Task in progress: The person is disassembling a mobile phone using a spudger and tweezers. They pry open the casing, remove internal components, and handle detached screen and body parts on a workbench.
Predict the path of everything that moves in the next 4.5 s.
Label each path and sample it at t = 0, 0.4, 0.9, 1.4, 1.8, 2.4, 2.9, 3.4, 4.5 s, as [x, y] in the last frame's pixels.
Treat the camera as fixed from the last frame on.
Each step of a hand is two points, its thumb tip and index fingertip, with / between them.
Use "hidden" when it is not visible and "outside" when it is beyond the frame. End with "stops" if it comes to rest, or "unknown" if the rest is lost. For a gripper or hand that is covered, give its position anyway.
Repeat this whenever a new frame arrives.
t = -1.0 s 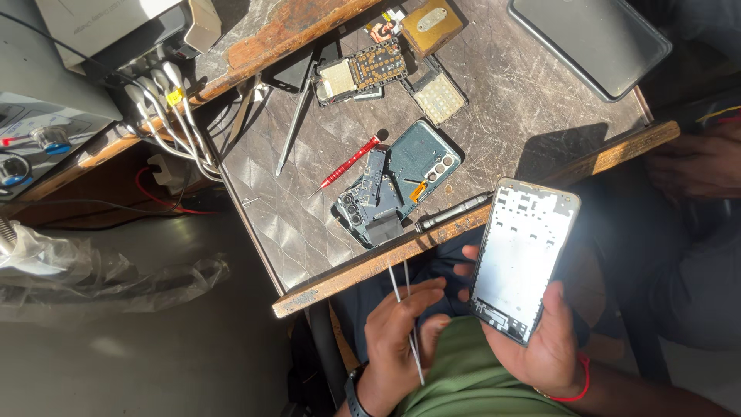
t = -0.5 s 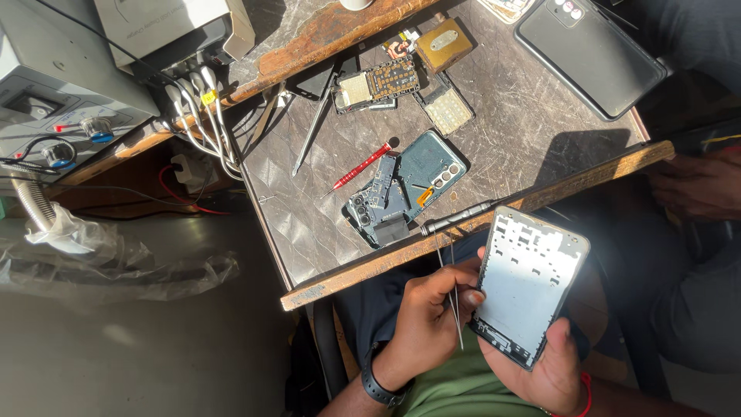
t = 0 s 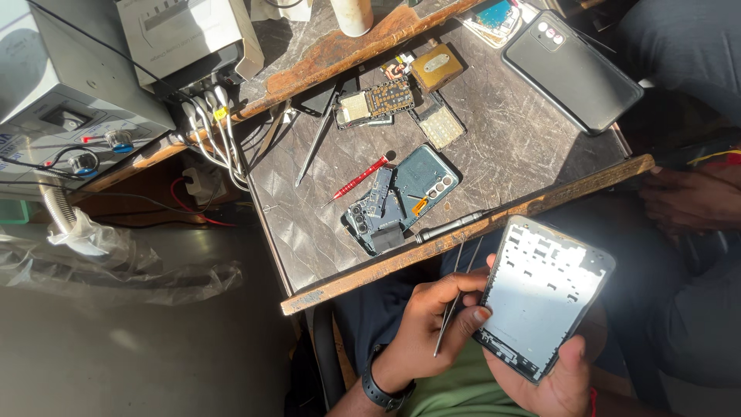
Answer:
phone frame with silver plate: [542, 298] [570, 271] [552, 188] [513, 208] [518, 205] [515, 215] [523, 226] [522, 230] [493, 256]
metal tweezers: [453, 301] [475, 272] [475, 206] [445, 193] [452, 208] [443, 211] [451, 224] [453, 223] [432, 213]
left hand: [491, 307]/[489, 287] [525, 252]/[515, 258] [510, 168]/[500, 183] [480, 161]/[484, 171] [484, 179]/[488, 192] [482, 178]/[490, 185] [500, 202]/[500, 182] [496, 194]/[500, 187] [471, 180]/[465, 186]
right hand: [585, 340]/[530, 260] [618, 322]/[551, 247] [592, 215]/[514, 177] [557, 225]/[480, 207] [562, 222]/[485, 204] [562, 233]/[481, 216] [572, 245]/[495, 221] [572, 247]/[493, 224] [542, 264]/[474, 232]

